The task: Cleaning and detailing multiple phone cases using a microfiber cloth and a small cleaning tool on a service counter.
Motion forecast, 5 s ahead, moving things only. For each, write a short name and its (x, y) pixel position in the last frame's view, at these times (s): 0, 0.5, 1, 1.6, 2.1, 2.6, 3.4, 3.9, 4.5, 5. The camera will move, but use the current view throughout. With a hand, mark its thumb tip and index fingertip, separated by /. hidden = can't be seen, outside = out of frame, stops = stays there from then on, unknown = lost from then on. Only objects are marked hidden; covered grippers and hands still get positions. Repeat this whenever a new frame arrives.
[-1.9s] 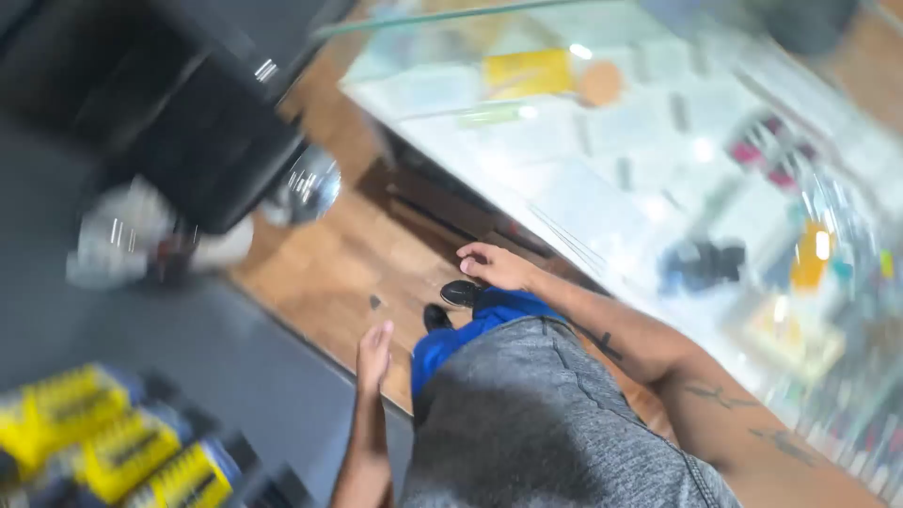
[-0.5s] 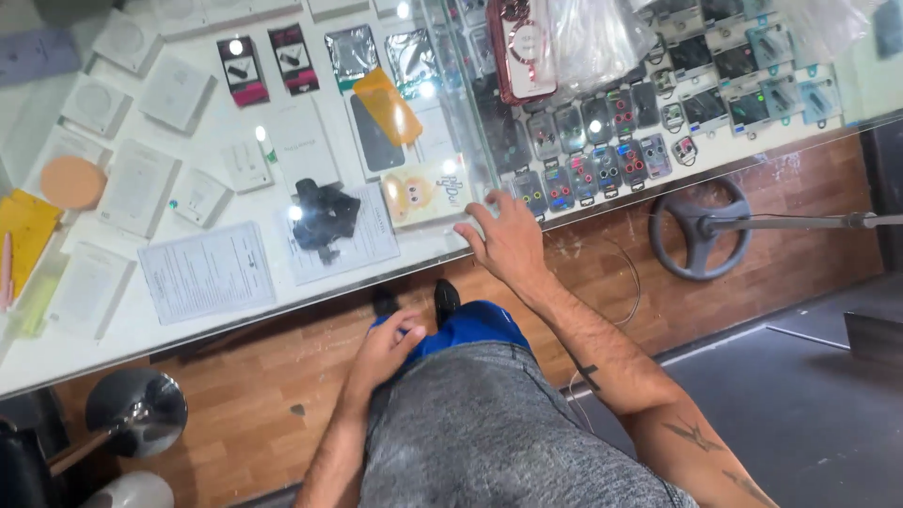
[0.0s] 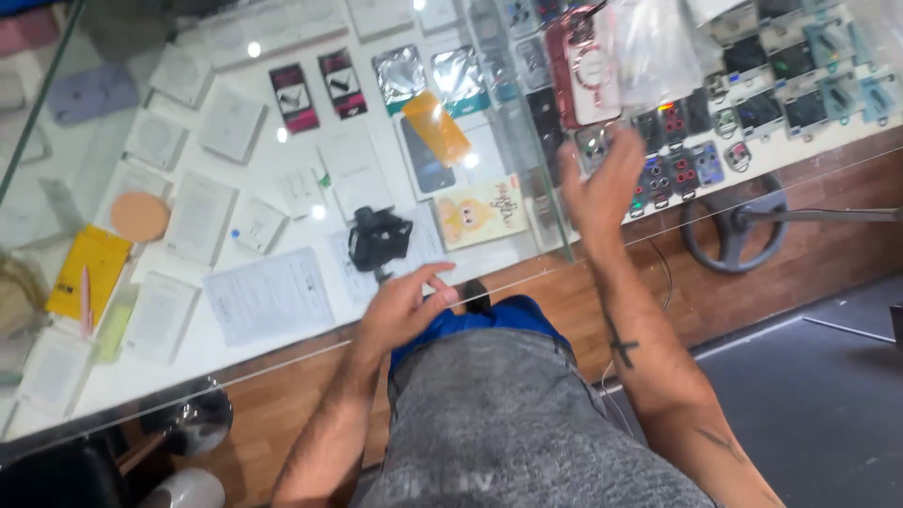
blue and grey microfiber cloth: hidden hidden (16, 6) outside outside (144, 174) (272, 299) (214, 266) (154, 232) (292, 286)
stack of rose-edged phone cases: (584, 68) (552, 63) (527, 122) stops
left hand: (452, 292)/(451, 265) (409, 282)/(416, 260) (294, 147)/(294, 138) outside (110, 62)/(92, 31) (304, 238)/(298, 221) (216, 451)/(204, 412) unknown
right hand: (567, 147)/(609, 126) (553, 104)/(601, 70) (513, 178)/(565, 134) (563, 236)/(610, 201) (584, 218)/(626, 192) (463, 259)/(468, 214) (491, 182)/(488, 187) unknown

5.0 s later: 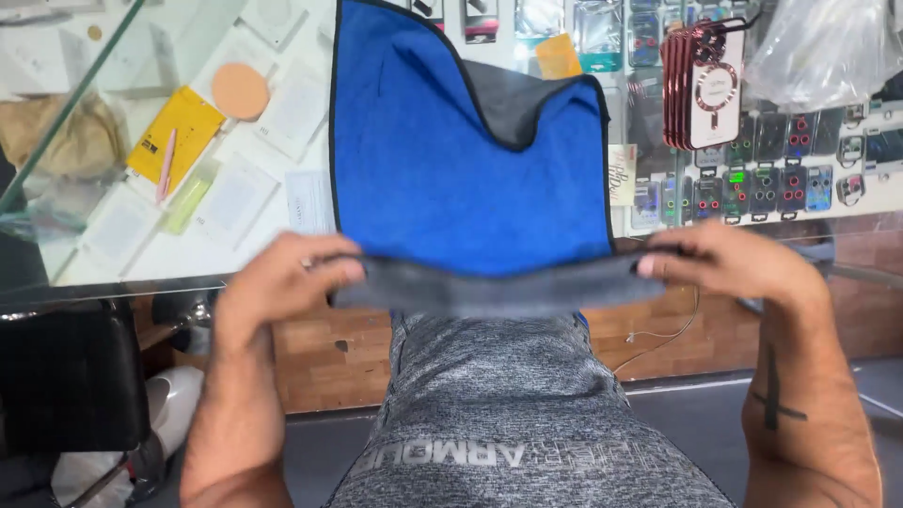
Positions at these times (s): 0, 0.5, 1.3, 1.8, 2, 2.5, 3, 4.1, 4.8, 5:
blue and grey microfiber cloth: (466, 183) (476, 170) (463, 131) stops
stack of rose-edged phone cases: (703, 85) (703, 85) (703, 85) (703, 85) (703, 85) (689, 84) (668, 165) (573, 224) (576, 220) (586, 230)
black zip tie: (736, 24) (736, 24) (736, 24) hidden hidden hidden (732, 130) (632, 198) (603, 182) (613, 181)
left hand: (360, 270)/(364, 267) (355, 178)/(352, 165) (354, 154)/(327, 130) (629, 156)/(632, 141) (634, 196)/(642, 178) (618, 188)/(620, 187) (640, 136)/(639, 119) (543, 204)/(550, 168) (522, 201)/(520, 196) (527, 215)/(525, 212)
right hand: (643, 271)/(668, 283) (605, 198)/(594, 190) (593, 163)/(616, 131) (657, 201)/(680, 181) (717, 147)/(768, 123) (670, 135)/(716, 74) (653, 232)/(706, 154) (556, 282)/(622, 188) (622, 298)/(639, 178) (651, 302)/(633, 184)

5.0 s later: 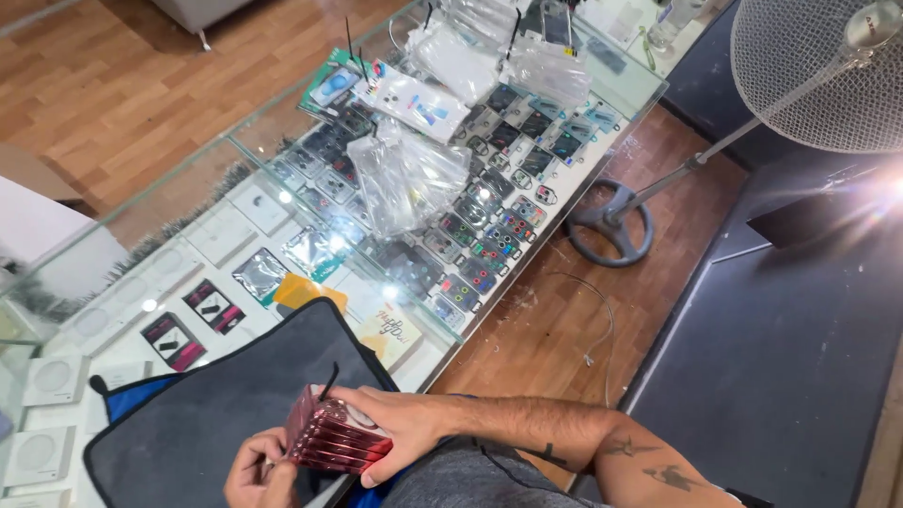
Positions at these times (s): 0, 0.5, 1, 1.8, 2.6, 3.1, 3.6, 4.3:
stack of rose-edged phone cases: (336, 433) (325, 433) (284, 456) (271, 455) (260, 469) (268, 458) (268, 435) (197, 480)
black zip tie: (330, 380) (313, 392) (256, 446) outside outside outside outside outside
left hand: (291, 461)/(282, 465) (292, 449)/(261, 491) (231, 482)/(243, 470) outside outside outside outside (217, 507)/(181, 472)
right hand: (368, 481)/(321, 389) (359, 480)/(305, 389) outside/(273, 406) outside/(241, 427) outside/(222, 444) outside/(235, 436) (287, 485)/(235, 417) outside/(168, 458)

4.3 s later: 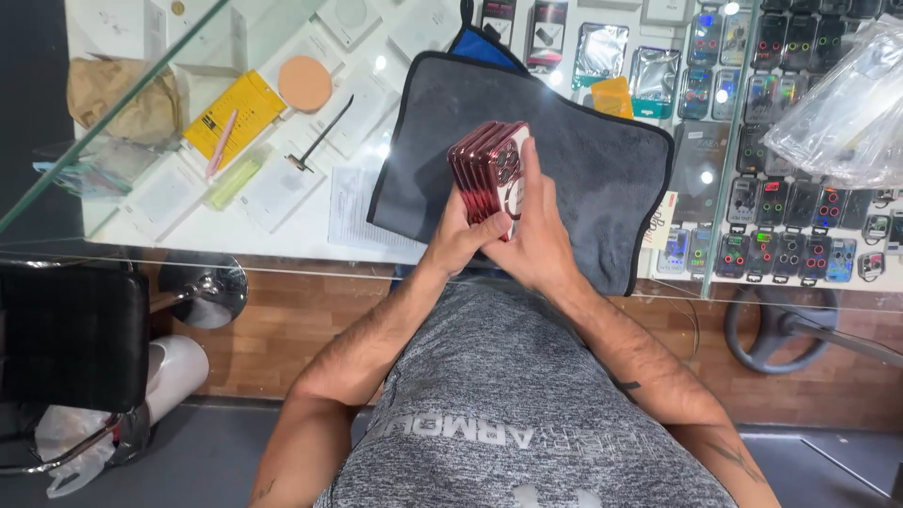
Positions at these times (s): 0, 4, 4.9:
stack of rose-edged phone cases: (491, 174) (472, 172) (498, 194)
left hand: (511, 215)/(492, 156) (466, 182)/(468, 142) (504, 210)/(496, 169)
right hand: (478, 234)/(533, 144) outside (521, 218)/(523, 201)

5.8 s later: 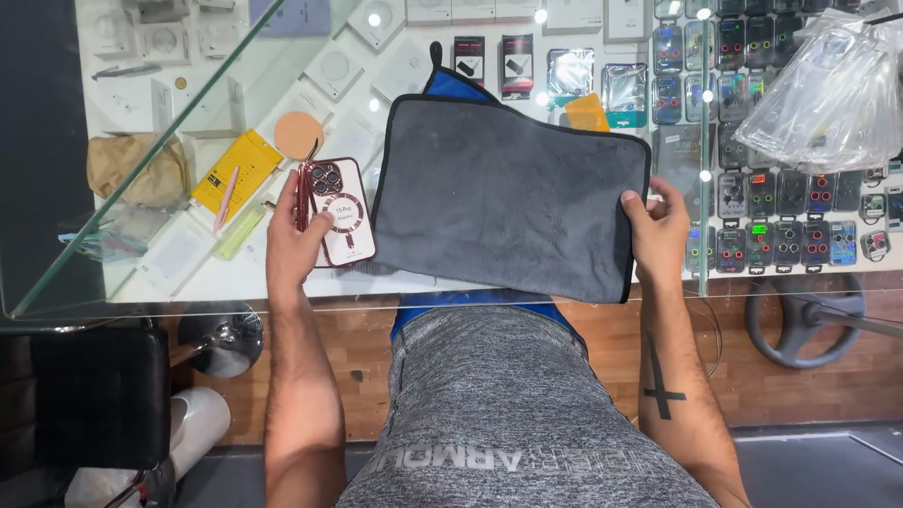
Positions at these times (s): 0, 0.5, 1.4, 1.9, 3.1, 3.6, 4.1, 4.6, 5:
blue and grey microfiber cloth: (511, 195) (506, 193) (507, 193) (508, 194) (501, 185) (536, 183) (500, 180) (499, 180) (518, 183)
rose-edged phone case: hidden hidden (327, 194) (465, 200) (501, 252) (493, 214) (502, 249) (450, 174) (472, 161)
left hand: (330, 220)/(296, 173) (345, 206)/(298, 181) (348, 209)/(291, 176) (485, 210)/(452, 171) (504, 235)/(519, 238) (504, 233)/(515, 196) (473, 212)/(515, 219) (379, 184)/(471, 158) (420, 160)/(495, 149)
right hand: (630, 194)/(653, 184) (637, 185)/(646, 187) (639, 175)/(632, 175) (613, 190)/(609, 191) (488, 233)/(475, 206) (629, 167)/(616, 173) (505, 233)/(490, 190) (461, 272)/(444, 237) (483, 264)/(466, 217)

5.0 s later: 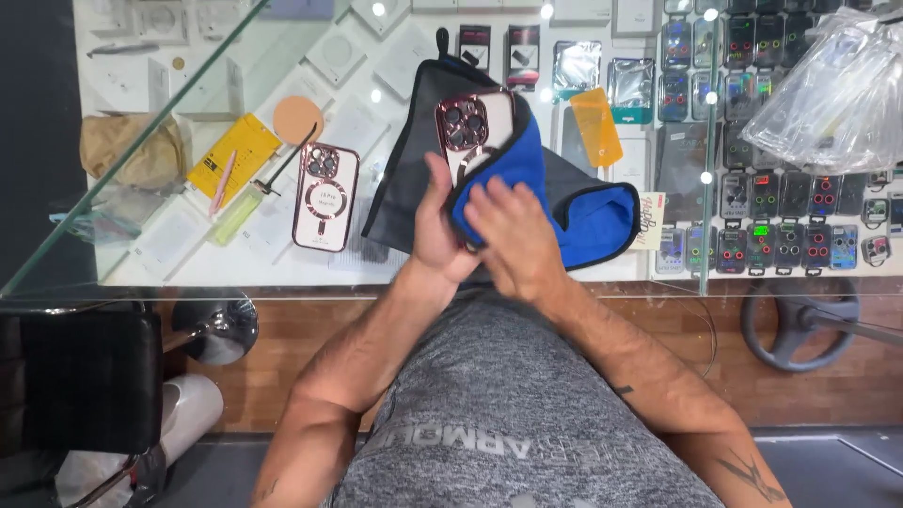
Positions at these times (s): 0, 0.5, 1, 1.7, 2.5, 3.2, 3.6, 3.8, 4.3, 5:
blue and grey microfiber cloth: (522, 169) (518, 157) (484, 151) (514, 168) (522, 182) (538, 180) (545, 179) (545, 176) (545, 186) (524, 180)
rose-edged phone case: (474, 148) (485, 157) (499, 211) (462, 145) (206, 183) (217, 222) stops
rose-edged phone case: hidden hidden hidden hidden hidden (330, 189) (329, 191) (318, 187) (494, 184) (494, 133)
left hand: (421, 146)/(498, 137) (448, 166)/(493, 151) (478, 193)/(499, 156) (442, 184)/(474, 155) (244, 196)/(161, 153) (348, 197)/(293, 170) (341, 197)/(297, 185) (327, 192)/(298, 194) (468, 173)/(486, 133) (450, 221)/(461, 143)
right hand: (483, 255)/(467, 207) (478, 228)/(468, 170) (538, 161)/(521, 116) (480, 221)/(464, 180) (695, 179)/(667, 161) (704, 169)/(670, 140) (718, 178)/(689, 150) (719, 180)/(688, 152) (521, 215)/(529, 162) (465, 284)/(470, 153)

